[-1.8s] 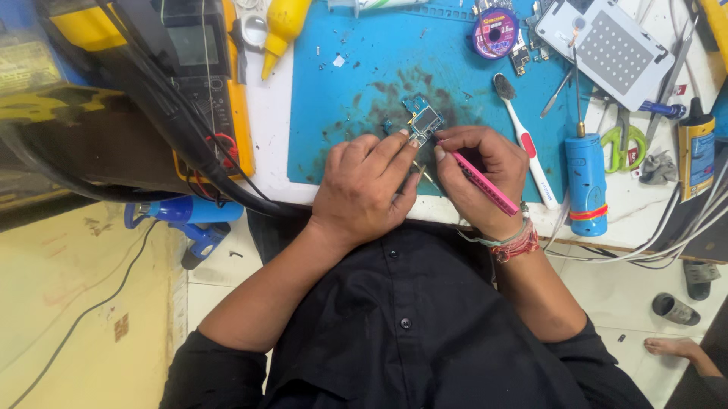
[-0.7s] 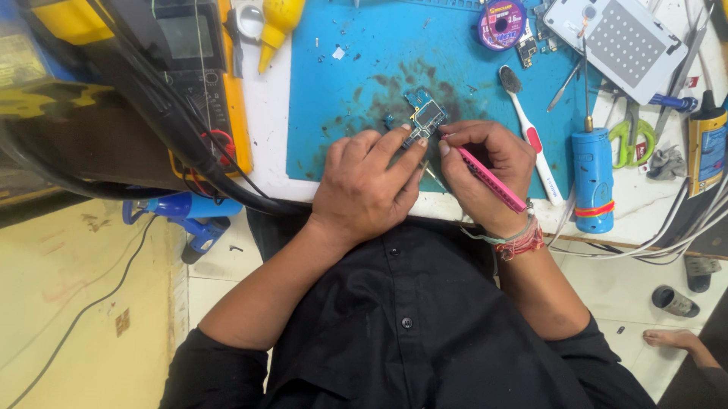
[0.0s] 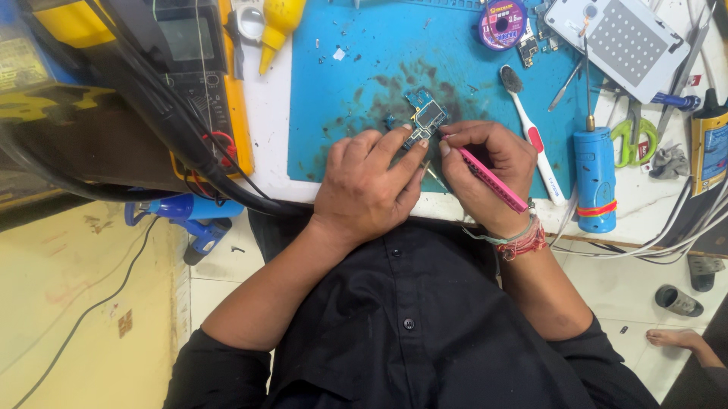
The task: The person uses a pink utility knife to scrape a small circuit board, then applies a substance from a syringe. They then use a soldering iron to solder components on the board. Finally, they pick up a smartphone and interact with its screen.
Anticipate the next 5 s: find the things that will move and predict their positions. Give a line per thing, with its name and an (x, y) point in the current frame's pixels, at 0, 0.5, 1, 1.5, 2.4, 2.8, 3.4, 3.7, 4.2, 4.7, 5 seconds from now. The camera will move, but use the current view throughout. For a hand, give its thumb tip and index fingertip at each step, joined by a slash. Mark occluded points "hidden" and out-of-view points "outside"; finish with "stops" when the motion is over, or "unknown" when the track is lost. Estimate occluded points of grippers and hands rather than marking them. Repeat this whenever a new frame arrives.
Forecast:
pink utility knife: (491, 178) (492, 178) (491, 179) (490, 178) (490, 177) (489, 177) (491, 177) (491, 179) (493, 178) (503, 159) (495, 161)
right hand: (446, 146)/(454, 141) (446, 145)/(453, 141) (446, 145)/(452, 139) (445, 144)/(452, 139) (445, 144)/(452, 138) (445, 144)/(452, 138) (446, 145)/(453, 139) (445, 145)/(454, 140) (448, 145)/(452, 140) (470, 123)/(482, 119) (465, 123)/(473, 118)

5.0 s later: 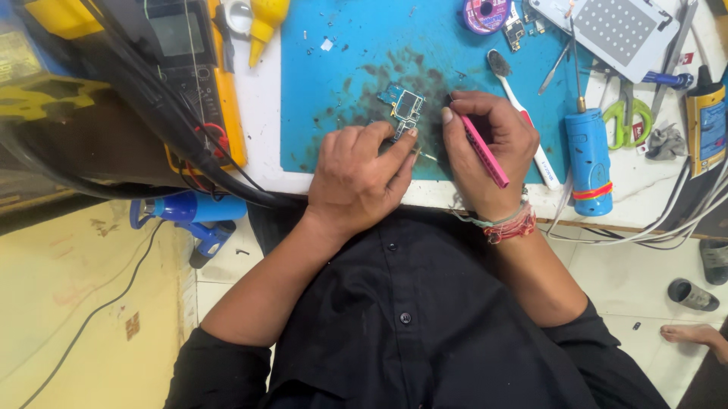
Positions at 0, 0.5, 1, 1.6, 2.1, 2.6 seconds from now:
pink utility knife: (483, 149) (511, 154) (513, 152) (494, 204) (519, 174) (477, 158)
small blue circuit board: (405, 110) (407, 124) (407, 124) (407, 124) (407, 124) (416, 128)
left hand: (409, 160)/(414, 132) (407, 103)/(390, 67) (385, 25)/outside (425, 185)/(426, 172) (408, 167)/(412, 95) (418, 158)/(406, 96)
right hand: (452, 112)/(460, 107) (475, 115)/(485, 109) (472, 117)/(481, 110) (436, 200)/(446, 183) (484, 160)/(491, 138) (449, 141)/(455, 123)

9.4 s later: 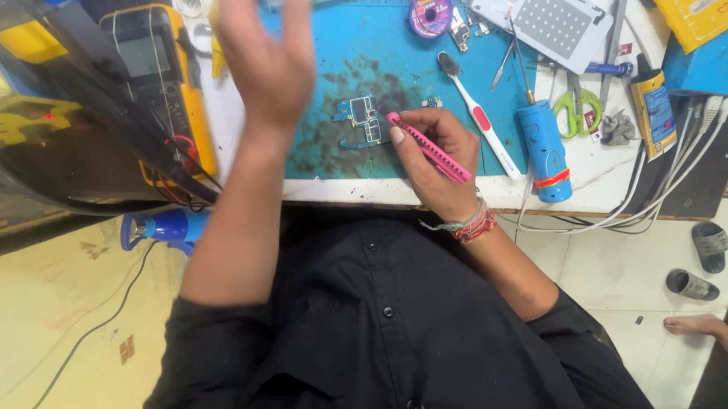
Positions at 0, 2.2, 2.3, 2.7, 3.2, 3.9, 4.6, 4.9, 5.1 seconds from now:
pink utility knife: (429, 148) (439, 145) (443, 145) (464, 136) (462, 138) (462, 138) (442, 144) (425, 161) (421, 156)
white and green syringe tube: hidden hidden (338, 9) (360, 96) (365, 102) (357, 92) hidden hidden hidden
right hand: (397, 132)/(401, 118) (409, 139)/(417, 116) (416, 135)/(421, 114) (443, 125)/(442, 111) (440, 124)/(440, 113) (439, 123)/(437, 109) (420, 134)/(414, 117) (403, 153)/(409, 140) (400, 150)/(407, 137)

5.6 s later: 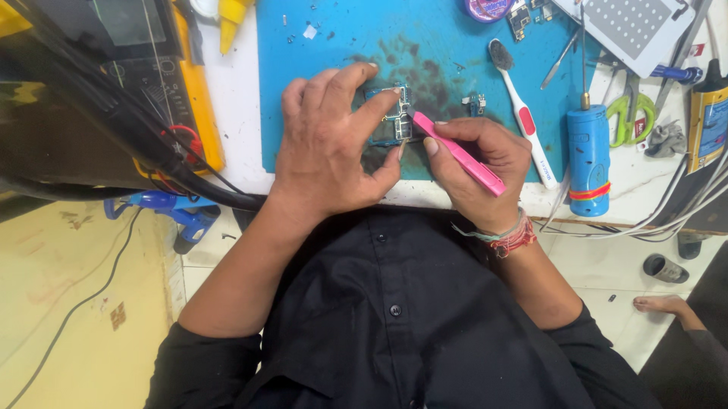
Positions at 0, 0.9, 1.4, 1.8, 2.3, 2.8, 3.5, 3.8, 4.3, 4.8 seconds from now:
right hand: (434, 142)/(441, 129) (436, 143)/(443, 130) (445, 129)/(445, 115) (441, 130)/(441, 116) (438, 132)/(438, 120) stops

